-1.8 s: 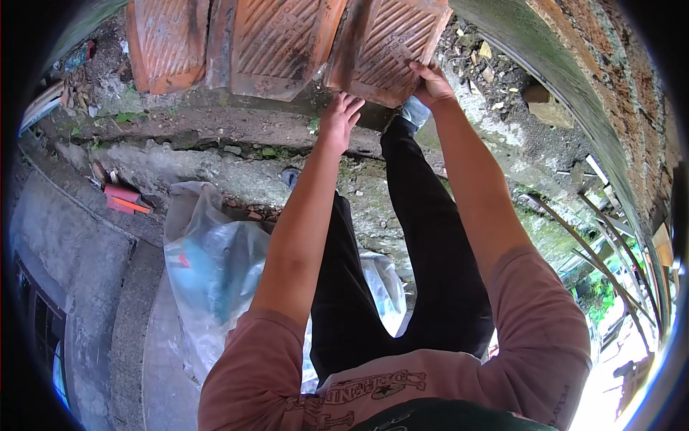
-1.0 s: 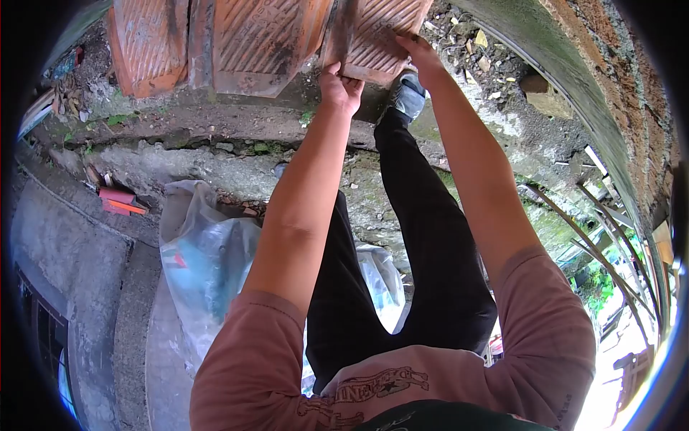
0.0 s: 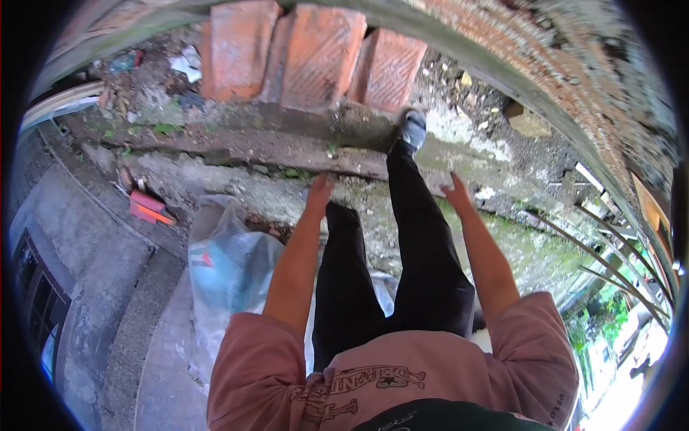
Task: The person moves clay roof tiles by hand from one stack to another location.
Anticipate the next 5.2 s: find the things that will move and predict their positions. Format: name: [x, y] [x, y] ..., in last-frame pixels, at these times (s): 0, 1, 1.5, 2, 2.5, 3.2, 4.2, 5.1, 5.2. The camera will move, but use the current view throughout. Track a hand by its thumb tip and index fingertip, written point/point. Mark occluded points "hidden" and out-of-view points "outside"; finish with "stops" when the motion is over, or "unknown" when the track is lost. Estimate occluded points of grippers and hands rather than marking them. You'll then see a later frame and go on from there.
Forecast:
left hand: [330, 184]/[328, 176] [301, 366]/[297, 340] outside [501, 425]/[514, 403] [508, 328]/[511, 312] [478, 313]/[470, 305] [553, 300]/[551, 291] [569, 301]/[566, 299] [572, 302]/[571, 297]
right hand: [439, 187]/[451, 171] outside [456, 420]/[453, 401] [495, 404]/[514, 389] [492, 427]/[504, 414] [507, 375]/[509, 365] [502, 345]/[500, 345] [524, 335]/[523, 332] [524, 342]/[523, 343]

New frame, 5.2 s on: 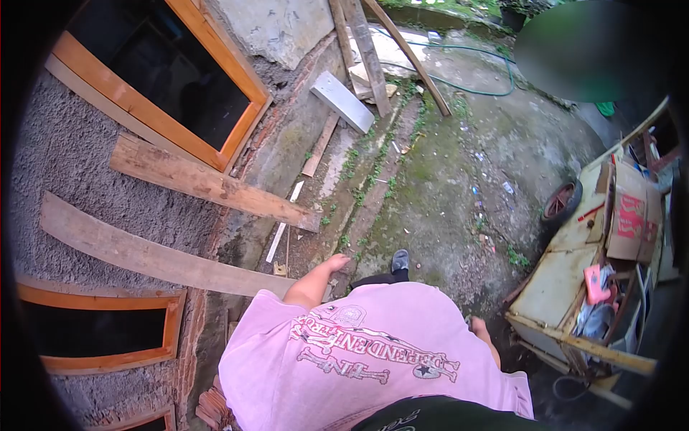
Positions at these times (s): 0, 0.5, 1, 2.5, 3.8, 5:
left hand: [351, 259]/[350, 260] [387, 193]/[382, 198] [417, 150]/[410, 155] [447, 50]/[443, 55] [414, 13]/[411, 17] [399, 1]/[393, 6]
right hand: [471, 315]/[468, 321] [478, 262]/[474, 264] [506, 179]/[505, 180] [525, 87]/[524, 91] [495, 27]/[495, 30] outside

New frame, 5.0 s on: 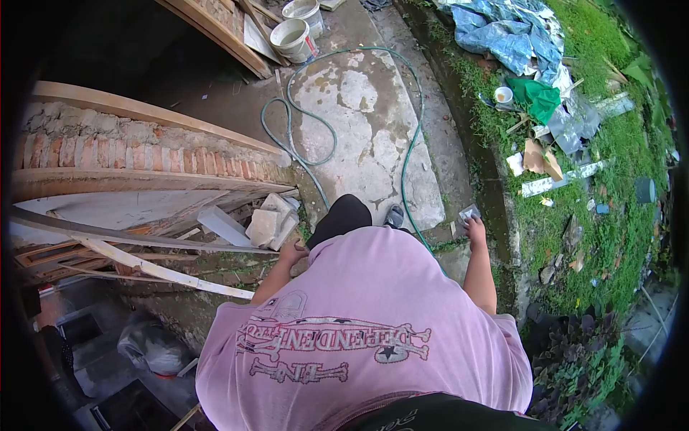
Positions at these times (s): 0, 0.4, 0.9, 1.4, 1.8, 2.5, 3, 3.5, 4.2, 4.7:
left hand: [309, 252]/[303, 242] [323, 226]/[318, 216] [311, 112]/[306, 109] [328, 43]/[322, 40] [324, 53]/[316, 60] [322, 20]/[319, 24] outside outside outside outside
right hand: [468, 218]/[469, 213] [452, 162]/[453, 162] [454, 144]/[454, 147] [439, 86]/[438, 90] [442, 34]/[441, 37] outside outside outside outside outside

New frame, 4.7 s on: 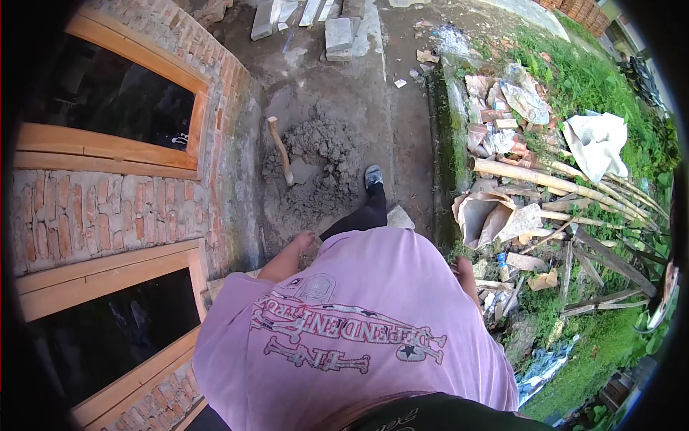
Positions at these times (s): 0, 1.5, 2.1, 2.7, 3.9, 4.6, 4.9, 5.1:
left hand: [316, 236]/[318, 234] [319, 47]/[317, 51] [332, 38]/[333, 43] outside outside outside outside outside
right hand: [455, 257]/[451, 257] [434, 65]/[436, 68] [428, 30]/[432, 35] [423, 19]/[422, 23] outside outside outside outside

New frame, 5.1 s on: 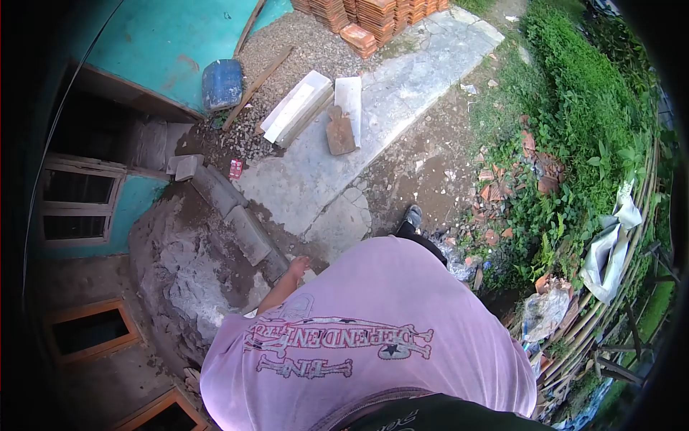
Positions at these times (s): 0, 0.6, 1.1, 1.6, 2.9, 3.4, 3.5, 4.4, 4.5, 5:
left hand: [309, 257]/[309, 256] [350, 199]/[347, 199] [372, 167]/[373, 164] [381, 68]/[377, 71] [429, 104]/[427, 106] [378, 40]/[373, 47] [368, 34]/[364, 41] [370, 17]/[364, 24] [372, 17]/[367, 23] [380, 30]/[376, 33]
right hand: [453, 274]/[451, 274] [494, 201]/[490, 202] [499, 170]/[495, 170] [504, 127]/[502, 129] [472, 28]/[472, 33] [455, 5]/[457, 9] [449, 1]/[451, 4] outside/[390, 3] [380, 2]/[384, 8] [368, 34]/[376, 41]

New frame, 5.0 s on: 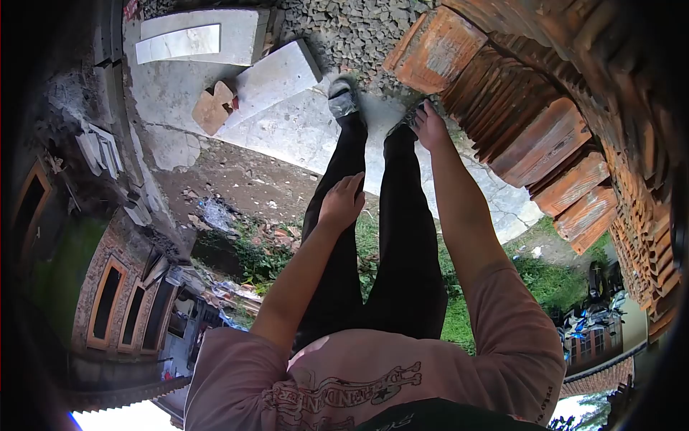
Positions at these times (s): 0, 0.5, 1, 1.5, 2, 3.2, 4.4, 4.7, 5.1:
weathered orange clay roof tile with grey stains: [442, 51] [440, 49] [441, 51] [440, 52] [441, 52] [452, 39] [384, 126] [372, 129] [367, 185]
left hand: [362, 194]/[360, 174] [359, 181]/[357, 163] [361, 178]/[359, 160] [361, 173]/[358, 158] [364, 171]/[361, 158] [367, 173]/[365, 160] [361, 149]/[370, 146] [355, 151]/[358, 147] [343, 210]/[344, 189]
right hand: [426, 100]/[420, 106] [437, 81]/[425, 75] [438, 86]/[431, 80] [436, 81]/[421, 78] [436, 82]/[422, 79] [470, 64]/[463, 63] [407, 163]/[397, 162] [421, 155]/[409, 157] [431, 196]/[410, 195]

